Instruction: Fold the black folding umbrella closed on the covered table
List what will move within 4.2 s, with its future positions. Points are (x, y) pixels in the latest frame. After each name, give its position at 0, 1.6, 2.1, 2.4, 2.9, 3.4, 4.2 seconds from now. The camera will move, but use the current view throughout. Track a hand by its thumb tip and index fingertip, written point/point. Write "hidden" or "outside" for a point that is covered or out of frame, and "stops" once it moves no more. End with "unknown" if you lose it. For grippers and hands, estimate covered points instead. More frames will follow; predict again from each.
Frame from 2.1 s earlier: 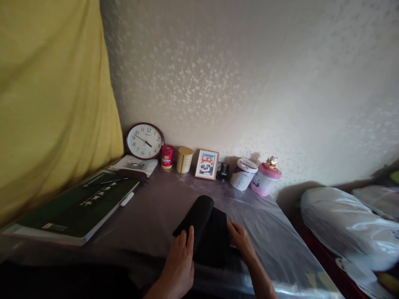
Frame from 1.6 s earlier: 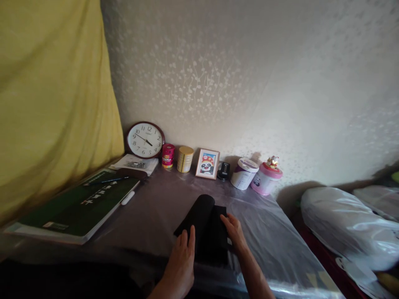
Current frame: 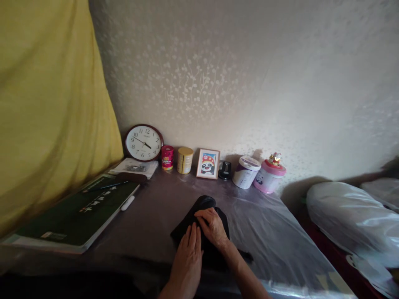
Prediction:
black folding umbrella: (202, 231) (213, 229) (208, 231) (205, 230) (207, 234) (206, 234) (202, 232)
left hand: (192, 248)/(199, 229) (192, 259)/(201, 222) (189, 255)/(190, 233) (190, 258)/(187, 227) (188, 265)/(187, 233) (188, 266)/(189, 232) (189, 255)/(193, 244)
right hand: (199, 216)/(194, 215) (239, 220)/(236, 220) unknown

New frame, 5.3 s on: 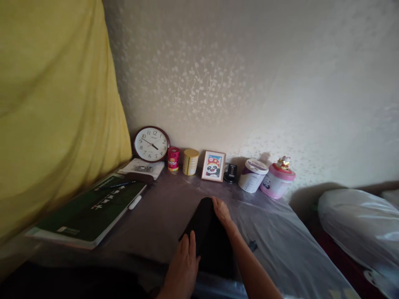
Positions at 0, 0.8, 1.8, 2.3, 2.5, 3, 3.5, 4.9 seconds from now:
left hand: (193, 254)/(193, 234) (187, 273)/(192, 235) (189, 260)/(191, 240) (188, 261)/(198, 236) (186, 260)/(197, 235) (187, 260)/(195, 234) (190, 265)/(194, 233) (187, 264)/(189, 239)

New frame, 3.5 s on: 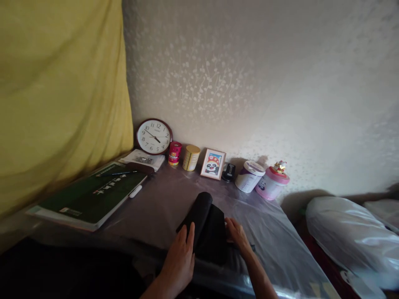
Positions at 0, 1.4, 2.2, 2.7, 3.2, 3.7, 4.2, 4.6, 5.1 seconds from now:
right hand: (226, 218)/(224, 223) (196, 208)/(194, 205) (197, 217)/(190, 215) (206, 194)/(201, 194) (224, 216)/(219, 220) (217, 211)/(214, 217) (215, 207)/(213, 214) (205, 202)/(205, 199) (196, 205)/(196, 199)

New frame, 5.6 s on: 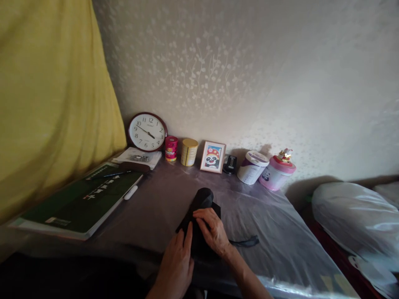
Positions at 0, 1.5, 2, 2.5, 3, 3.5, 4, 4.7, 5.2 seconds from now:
black folding umbrella: (199, 222) (198, 222) (197, 222) (194, 222) (194, 222) (194, 221) (194, 220) stops
left hand: (182, 257)/(190, 226) (185, 252)/(187, 222) (185, 251)/(186, 222) (183, 249)/(184, 222) (180, 250)/(184, 215) (180, 249)/(187, 221) (180, 248)/(186, 219) stops
right hand: (199, 219)/(192, 214) (216, 206)/(213, 200) (211, 212)/(204, 204) (203, 207)/(198, 208) (194, 205)/(189, 206) (195, 223)/(188, 217) (198, 192)/(192, 190) (215, 200)/(211, 203) (209, 208)/(203, 206)

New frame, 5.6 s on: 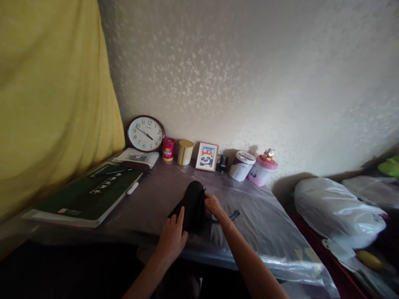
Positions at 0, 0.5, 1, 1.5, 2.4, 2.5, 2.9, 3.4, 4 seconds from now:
right hand: (206, 200)/(200, 199) (200, 200)/(192, 195) (193, 195)/(188, 196) (189, 196)/(187, 196) (187, 195)/(181, 192) (188, 190)/(182, 187) (201, 182)/(198, 181) (202, 191)/(198, 192) (195, 191)/(191, 192)

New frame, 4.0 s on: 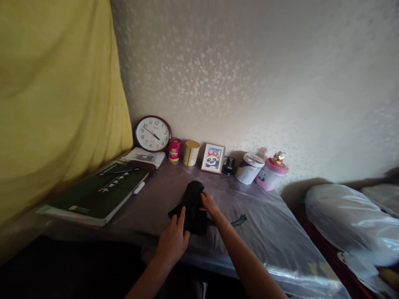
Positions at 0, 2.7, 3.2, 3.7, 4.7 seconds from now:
black folding umbrella: (191, 208) (221, 191) (221, 197) (222, 199) (225, 201)
right hand: (200, 194)/(197, 194) (226, 184)/(218, 186) (223, 185)/(224, 186) (225, 186)/(225, 185) (231, 187)/(222, 191)

